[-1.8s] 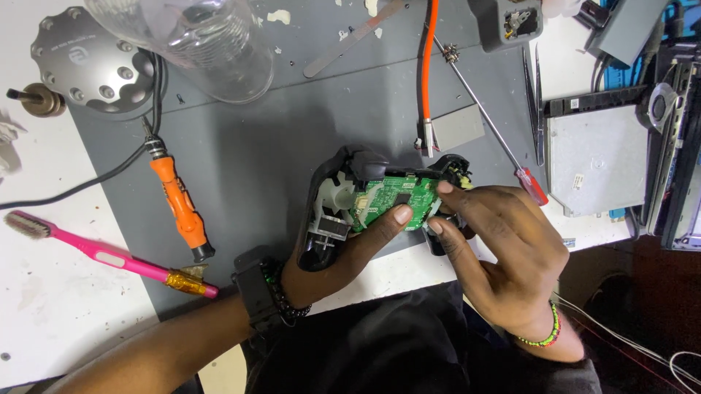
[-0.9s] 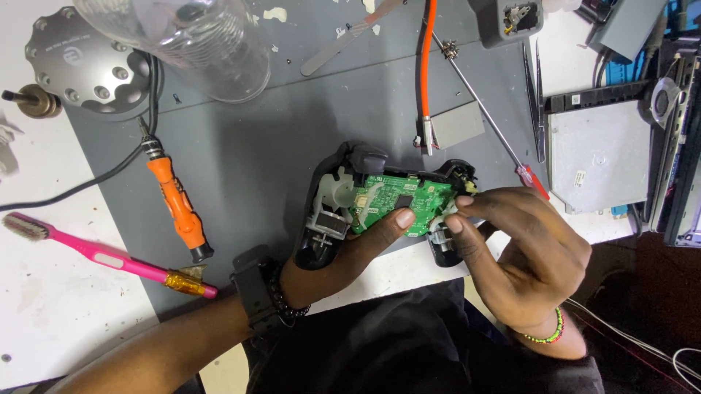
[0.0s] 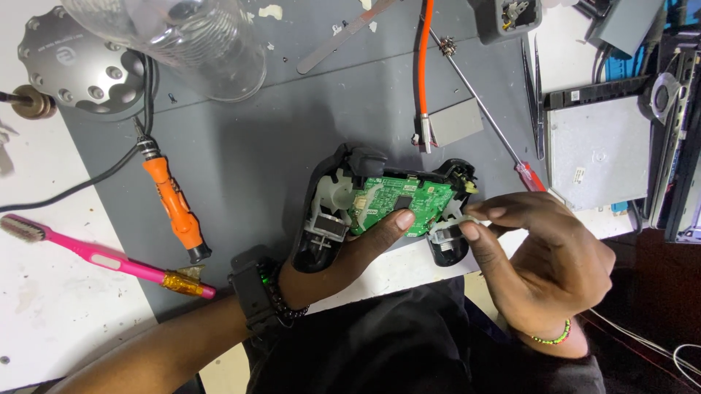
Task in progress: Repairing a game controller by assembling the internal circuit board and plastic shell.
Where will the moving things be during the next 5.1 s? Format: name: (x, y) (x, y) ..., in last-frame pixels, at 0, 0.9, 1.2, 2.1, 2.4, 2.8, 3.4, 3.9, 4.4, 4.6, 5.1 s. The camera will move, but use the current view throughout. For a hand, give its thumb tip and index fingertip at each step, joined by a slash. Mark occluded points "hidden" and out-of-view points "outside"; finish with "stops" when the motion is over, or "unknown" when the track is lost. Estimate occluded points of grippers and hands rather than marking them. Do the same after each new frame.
opened black game controller with green circuit board: (388, 202) (389, 205) (388, 206) (378, 192) (379, 192) (382, 193) stops
small translucent white plastic strip: (476, 219) (442, 221) (431, 217) (423, 197) (421, 204) (423, 204) (426, 202) (427, 202) (427, 207) stops
left hand: (410, 219)/(424, 184) (406, 219)/(394, 179) (402, 225)/(395, 183) (398, 203)/(401, 166) (399, 206)/(408, 169) (399, 208)/(411, 173) (398, 211)/(408, 173) (401, 211)/(417, 177) (402, 218)/(403, 178) (396, 219)/(393, 175) (405, 215)/(423, 188)
right hand: (464, 218)/(502, 222) (452, 211)/(470, 218) (443, 201)/(459, 214) (463, 199)/(438, 183) (414, 228)/(435, 207) (412, 214)/(434, 206) (412, 219)/(450, 194) (421, 230)/(447, 215) (416, 214)/(442, 216) stops

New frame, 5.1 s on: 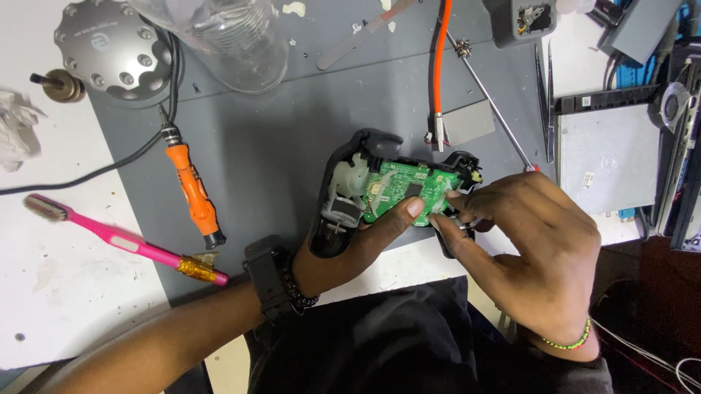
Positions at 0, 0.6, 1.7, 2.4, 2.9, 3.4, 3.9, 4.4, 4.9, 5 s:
opened black game controller with green circuit board: (399, 190) (401, 195) (403, 202) (402, 201) (401, 201) (402, 202) (400, 201) (396, 201) stops
small translucent white plastic strip: (440, 200) (444, 205) (447, 215) (448, 212) (446, 211) (452, 216) (447, 211) stops
left hand: (421, 207)/(438, 183) (417, 219)/(421, 181) (425, 217)/(438, 189) (427, 215)/(447, 187) (424, 216)/(437, 192) (424, 221)/(433, 182) (423, 216)/(442, 193) (419, 216)/(414, 181) (422, 217)/(426, 197) (420, 218)/(416, 181)
right hand: (433, 212)/(458, 213) (442, 219)/(479, 211) (442, 233)/(469, 216) (434, 225)/(474, 207) (433, 222)/(463, 205) (449, 237)/(471, 211) (442, 242)/(468, 235) (436, 222)/(453, 232) (426, 235)/(460, 234) (426, 240)/(463, 234)

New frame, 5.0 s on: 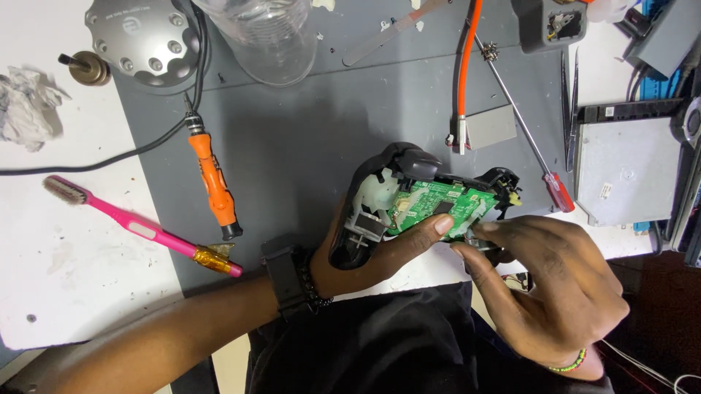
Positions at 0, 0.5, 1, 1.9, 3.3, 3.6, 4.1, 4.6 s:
opened black game controller with green circuit board: (425, 207) (417, 187) (421, 207) (417, 204) (413, 200) (415, 203) stops
small translucent white plastic strip: (474, 216) (462, 199) (466, 208) (461, 209) stops
left hand: (450, 220)/(446, 182) (431, 201)/(445, 176) (427, 236)/(437, 217) (429, 225)/(425, 199) (423, 235)/(441, 200) (414, 230)/(431, 213) (418, 234)/(434, 217) (423, 233)/(436, 215)
right hand: (450, 242)/(490, 238) (471, 239)/(501, 237) (454, 226)/(482, 218) (446, 220)/(472, 218) (437, 227)/(473, 207) (447, 220)/(485, 204) (441, 220)/(482, 203) (438, 225)/(473, 219)

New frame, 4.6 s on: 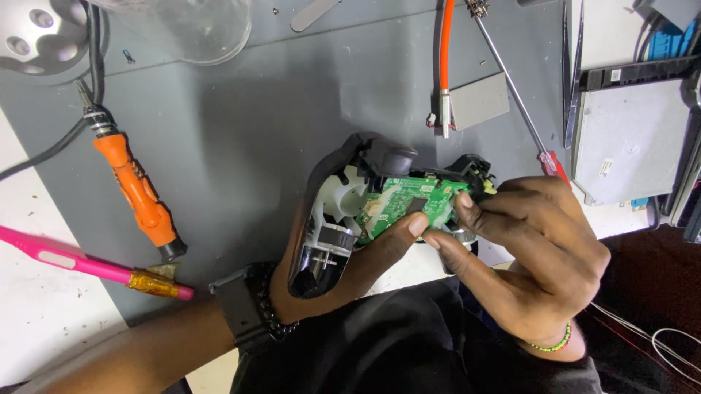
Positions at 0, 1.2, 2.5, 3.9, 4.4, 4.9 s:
opened black game controller with green circuit board: (395, 207) (399, 212) (396, 208) (404, 219) stops
small translucent white plastic strip: (444, 212) (451, 217) (560, 313) (460, 219) stops
left hand: (405, 235)/(419, 220) (409, 233)/(419, 223) (400, 229)/(419, 221) (429, 244)/(431, 222) (424, 240)/(427, 220) (391, 224)/(426, 217)
right hand: (422, 233)/(464, 225) (427, 234)/(471, 215) (591, 340)/(546, 275) (438, 234)/(485, 218) (427, 232)/(479, 209) (430, 259)/(486, 207)

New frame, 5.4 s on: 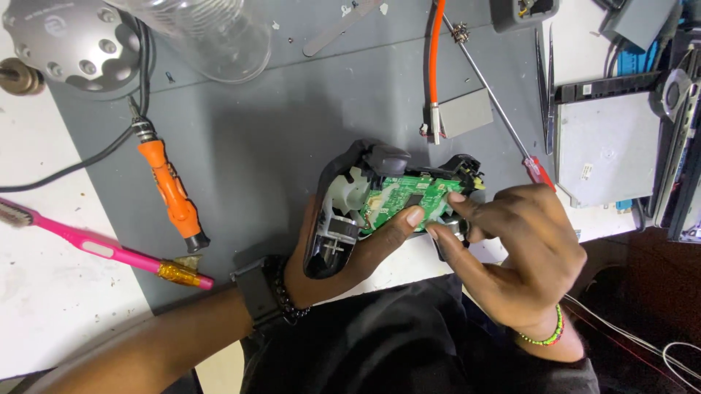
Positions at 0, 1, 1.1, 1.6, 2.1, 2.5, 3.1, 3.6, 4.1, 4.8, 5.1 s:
opened black game controller with green circuit board: (395, 202) (406, 207) (398, 198) (399, 202) (396, 198) (393, 193) (345, 133) (375, 174) (390, 189) (361, 173) (319, 127)
small translucent white plastic strip: (440, 207) (459, 227) (452, 218) (445, 217) (440, 212) (439, 206) (393, 140) (422, 185) (432, 203) (402, 184) (369, 129)
left hand: (403, 227)/(414, 209) (431, 220)/(421, 175) (422, 214)/(411, 166) (441, 225)/(416, 167) (461, 227)/(417, 168) (441, 210)/(405, 186) (358, 149)/(373, 155) (381, 197)/(376, 169) (393, 220)/(393, 192) (383, 151)/(390, 152) (331, 126)/(337, 85)
right hand: (429, 220)/(462, 222) (458, 242)/(474, 225) (449, 232)/(468, 219) (539, 259)/(562, 245) (499, 296)/(515, 267) (467, 292)/(487, 273) (574, 211)/(609, 181) (470, 214)/(492, 186) (478, 213)/(487, 188) (522, 205)/(524, 197) (614, 186)/(617, 172)

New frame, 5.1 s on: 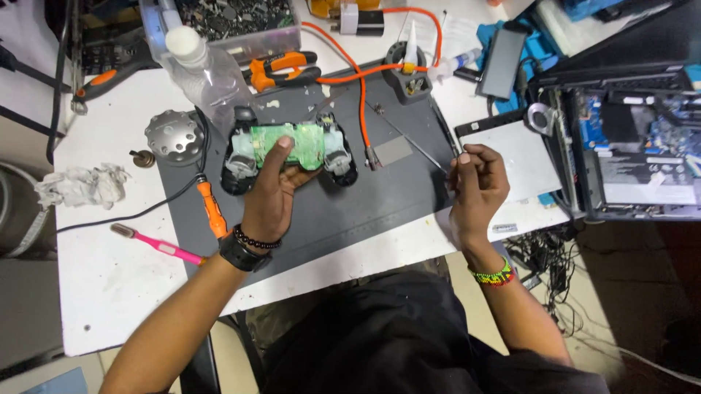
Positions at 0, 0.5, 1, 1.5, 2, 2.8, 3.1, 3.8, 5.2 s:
opened black game controller with green circuit board: (287, 148) (342, 197) (351, 209) (392, 196) (383, 207) (375, 203) (371, 205) (370, 213) (379, 213)
small translucent white plastic strip: (314, 147) (370, 202) (379, 213) (420, 197) hidden hidden hidden hidden hidden
left hand: (285, 137)/(299, 132) (364, 191)/(348, 171) (367, 204)/(368, 197) (349, 258)/(357, 149) (360, 215)/(361, 183) (362, 215)/(358, 175) (358, 211)/(352, 181) (365, 219)/(358, 207) (359, 214)/(362, 202)
right hand: (464, 155)/(466, 148) (378, 209)/(376, 167) (375, 216)/(387, 177) (413, 198)/(423, 170) (403, 207)/(418, 173) (393, 205)/(420, 176) (386, 211)/(412, 187) (375, 216)/(400, 196) (390, 223)/(413, 201)

